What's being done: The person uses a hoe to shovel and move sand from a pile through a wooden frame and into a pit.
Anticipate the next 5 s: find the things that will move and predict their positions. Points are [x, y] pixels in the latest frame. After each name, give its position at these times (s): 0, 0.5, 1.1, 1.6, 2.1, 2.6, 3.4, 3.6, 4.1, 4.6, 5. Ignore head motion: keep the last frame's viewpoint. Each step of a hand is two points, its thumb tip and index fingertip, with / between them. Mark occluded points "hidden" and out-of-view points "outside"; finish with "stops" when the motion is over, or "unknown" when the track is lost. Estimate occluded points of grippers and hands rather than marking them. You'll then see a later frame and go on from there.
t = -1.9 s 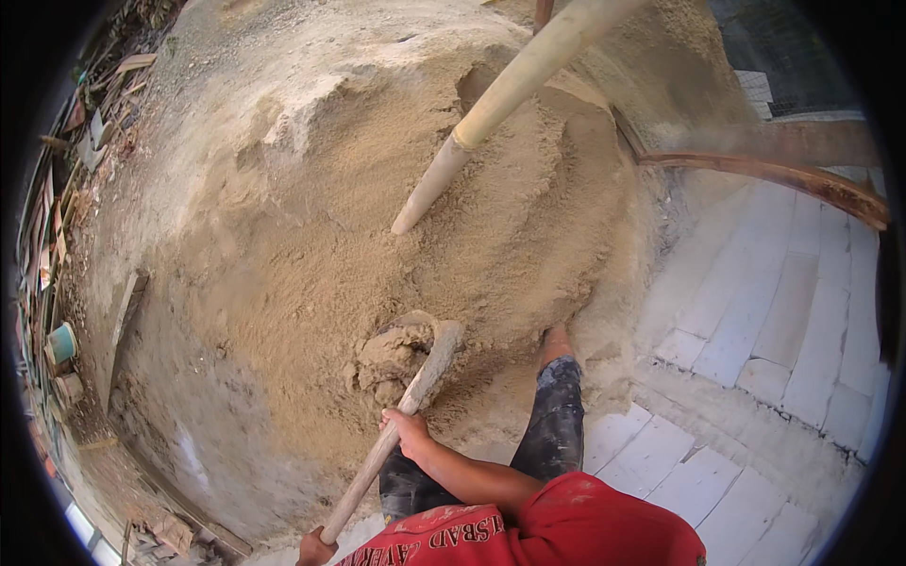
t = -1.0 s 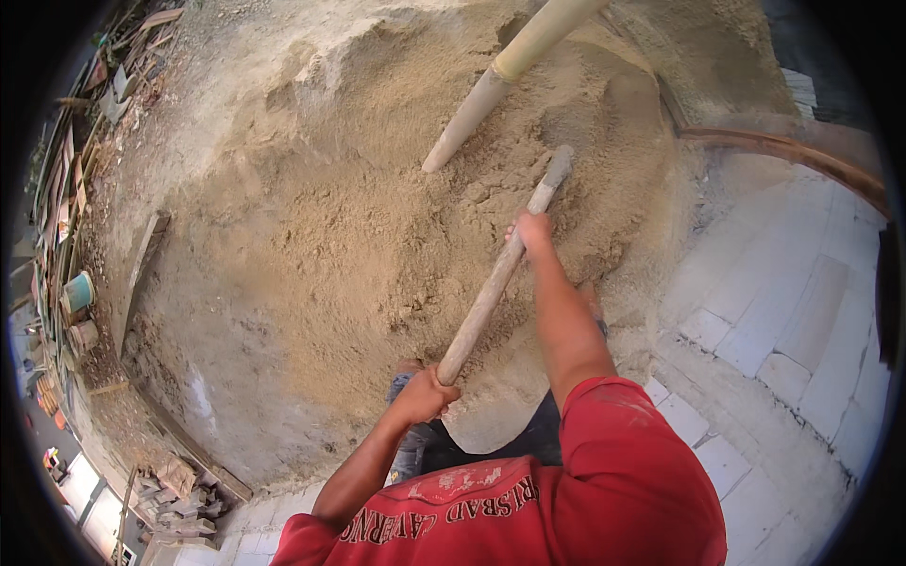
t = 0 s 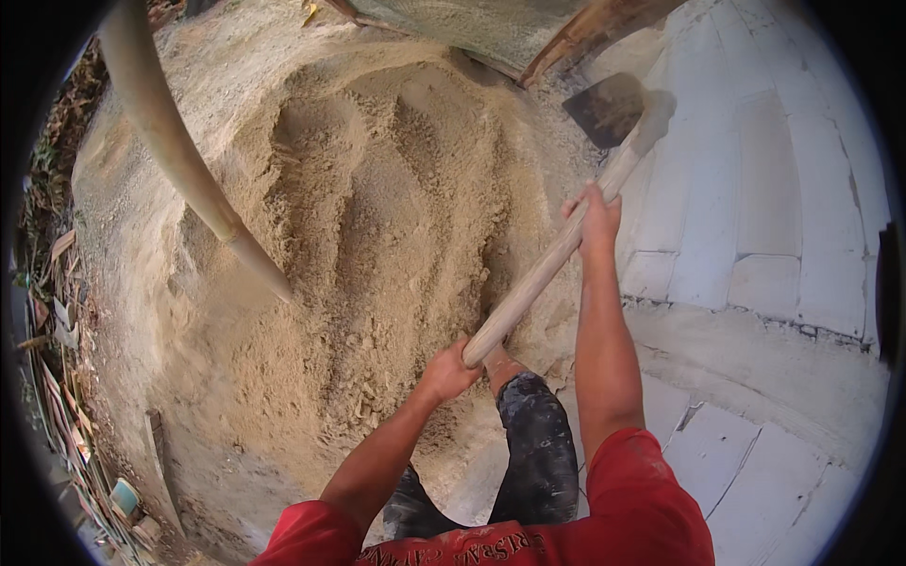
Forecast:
hoe with thick grey wooden handle and dark blade: [573, 233] [462, 348] [360, 490] [356, 172] [413, 144] [360, 273] [342, 203] [349, 108] [427, 137] [366, 273] [359, 450]
left hand: [477, 368]/[468, 347] [409, 470]/[400, 453] outside [438, 348]/[427, 352] [446, 202]/[445, 206] [364, 407]/[362, 409] [420, 380]/[413, 389] [442, 185]/[440, 193] [449, 169]/[448, 174] [370, 397]/[365, 405] outside
right hand: [590, 182]/[596, 186] [475, 292]/[473, 298] [357, 470]/[373, 467] [331, 180]/[357, 141] [400, 115]/[420, 109] [357, 228]/[374, 232] [315, 205]/[342, 188] [332, 102]/[345, 82] [418, 116]/[435, 108] [369, 235]/[395, 229] [346, 458]/[350, 462]

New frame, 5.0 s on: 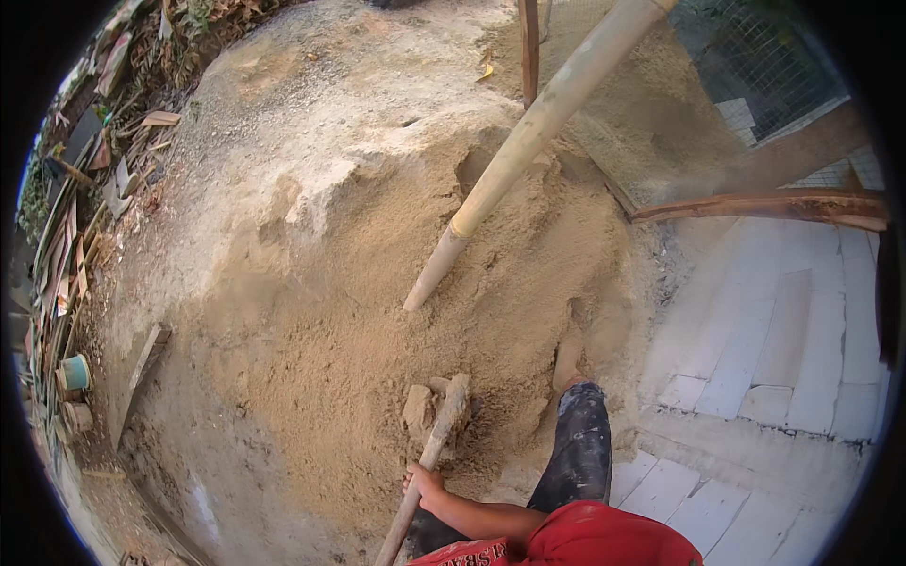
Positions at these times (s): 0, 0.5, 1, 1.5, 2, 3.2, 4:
hoe with thick grey wooden handle and dark blade: [428, 460] [559, 248] [572, 318] [436, 437] [503, 332] [421, 425] [303, 454]
left hand: outside [561, 379]/[555, 379] [575, 371]/[570, 375] [394, 548]/[390, 548] [462, 480]/[452, 480] [396, 502]/[396, 504] outside/[297, 555]
right hand: [408, 464]/[410, 469] [553, 243]/[567, 235] [571, 282]/[583, 285] [431, 418]/[451, 420] [486, 334]/[498, 332] [427, 401]/[445, 399] [286, 436]/[301, 437]

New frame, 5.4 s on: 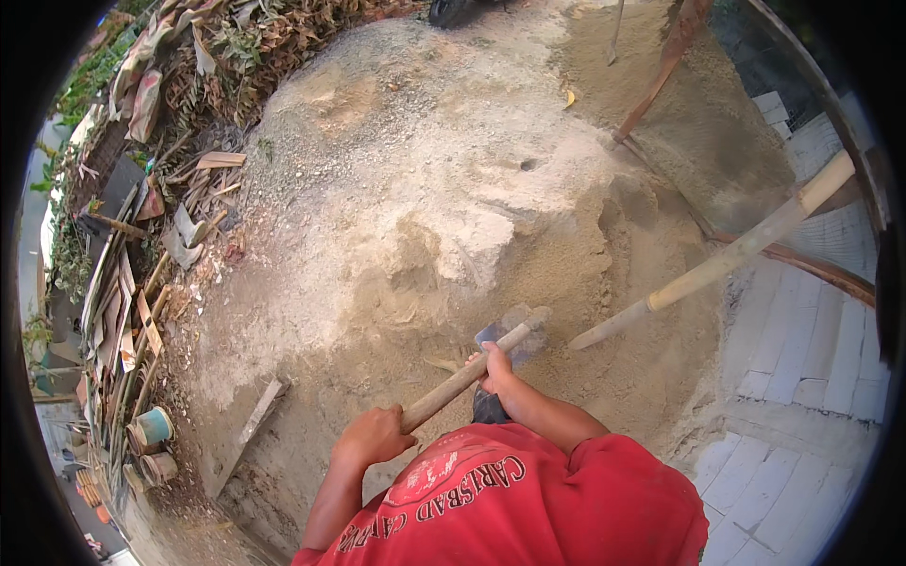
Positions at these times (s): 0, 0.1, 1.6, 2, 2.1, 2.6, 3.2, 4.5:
hoe with thick grey wooden handle and dark blade: [464, 376] [446, 363] [537, 326] [500, 376] [513, 368] [580, 219] [492, 323] [468, 381]
left hand: [413, 443]/[394, 425] [385, 440]/[366, 421] [483, 401]/[478, 397] [419, 447]/[414, 440] [418, 453]/[413, 444] [557, 291]/[550, 288] [453, 404]/[445, 405] [415, 476]/[406, 470]
right hand: [483, 341]/[480, 346] [460, 331]/[457, 336] [537, 315]/[541, 319] [484, 372]/[491, 376] [483, 370]/[492, 372] [583, 195]/[585, 198] [487, 314]/[500, 315] [454, 379]/[463, 383]

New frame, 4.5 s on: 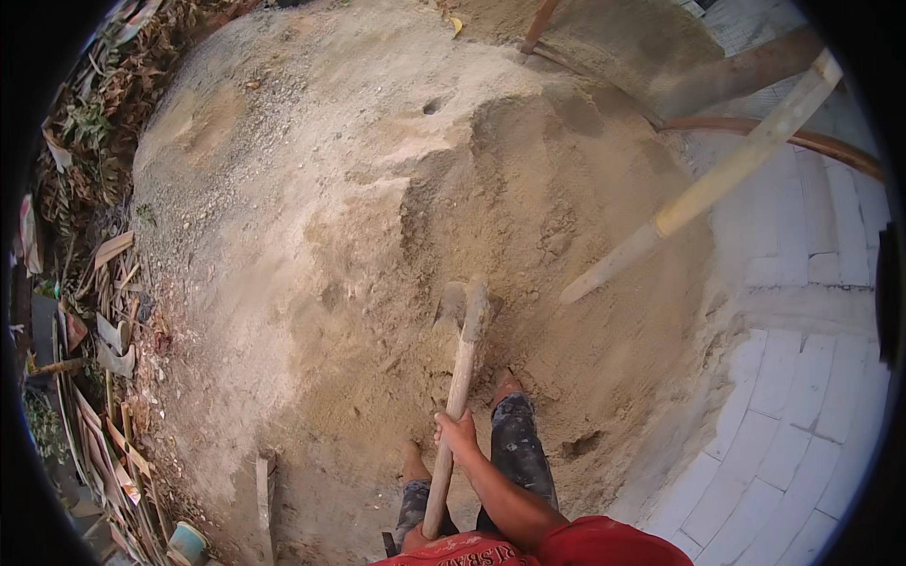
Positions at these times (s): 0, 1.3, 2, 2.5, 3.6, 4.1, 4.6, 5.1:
hoe with thick grey wooden handle and dark blade: [456, 403] [489, 351] [566, 132] [551, 231] outside outside outside outside
left hand: [445, 534]/[432, 526] [430, 470]/[420, 457] [569, 192]/[566, 194] [531, 332]/[521, 323] outside outside outside outside
right hand: [438, 413]/[451, 410] [448, 392]/[459, 388] [555, 140]/[566, 147] [535, 262]/[535, 271] [261, 546]/[272, 549] [268, 559]/[267, 549] [240, 500]/[239, 496] outside

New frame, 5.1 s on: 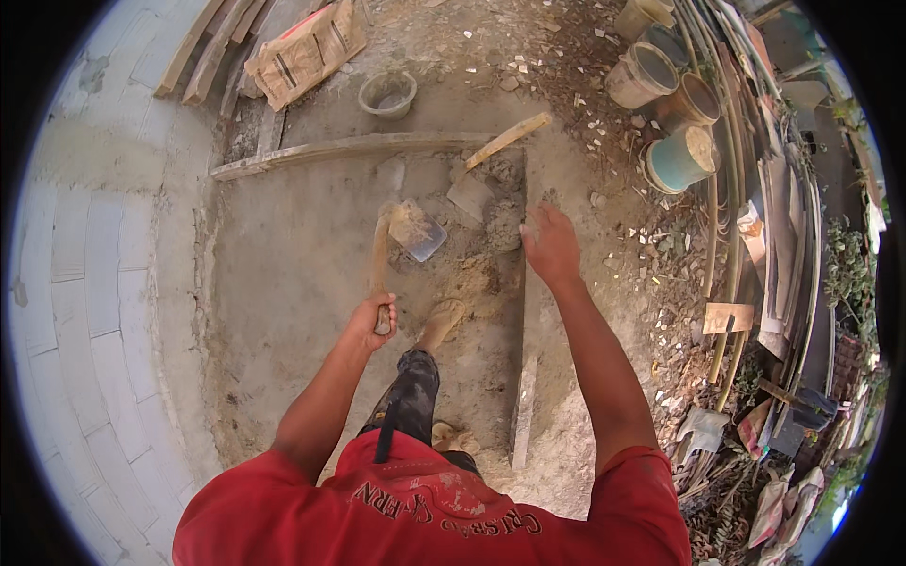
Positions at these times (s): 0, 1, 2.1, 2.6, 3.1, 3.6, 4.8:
hoe with thick grey wooden handle and dark blade: [382, 258] [412, 208] hidden hidden hidden hidden hidden
hoe with pale yellow wooden handle and grey blade: [493, 149] [527, 260] [362, 546] [392, 565] outside outside hidden
left hand: [390, 297]/[386, 302] [426, 233]/[425, 239] [525, 458]/[520, 450] [590, 508]/[592, 504] outside outside/[583, 562] outside
right hand: [527, 235]/[534, 219] [511, 343]/[520, 340] [358, 550]/[354, 548] [389, 551]/[380, 549] outside outside outside

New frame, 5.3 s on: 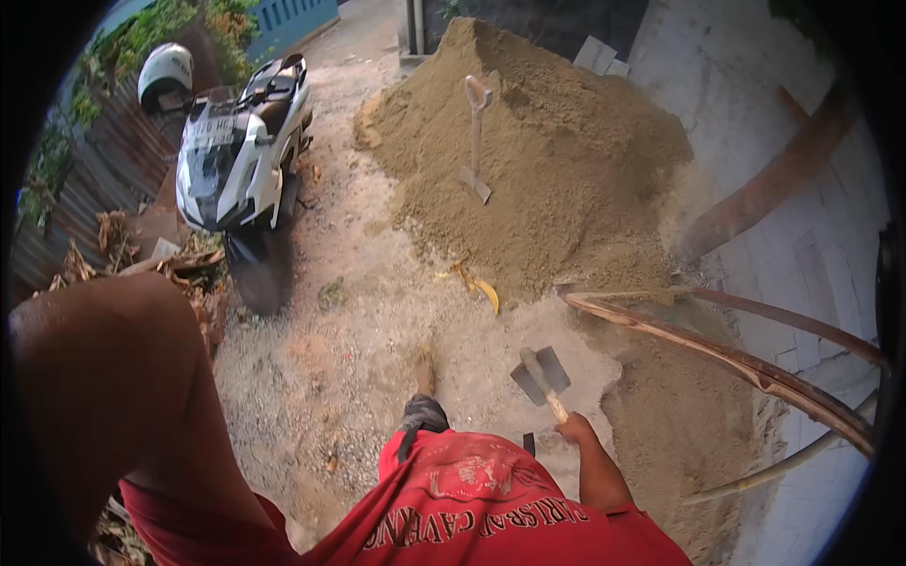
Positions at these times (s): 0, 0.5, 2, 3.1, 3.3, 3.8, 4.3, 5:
hoe with pale yellow wooden handle and grey blade: [549, 396] [534, 404] [502, 245] [534, 328] [554, 333] [605, 254] [682, 236] [709, 166]
shovel with D-shaped grip: [476, 141] [476, 141] [291, 239] hidden hidden hidden hidden [668, 57]
right hand: [553, 429]/[565, 426] [520, 428]/[533, 436] [514, 255]/[526, 251] [527, 343]/[538, 352] [547, 348]/[554, 355] [596, 257]/[597, 265] [678, 237]/[681, 243] [705, 166]/[708, 169]

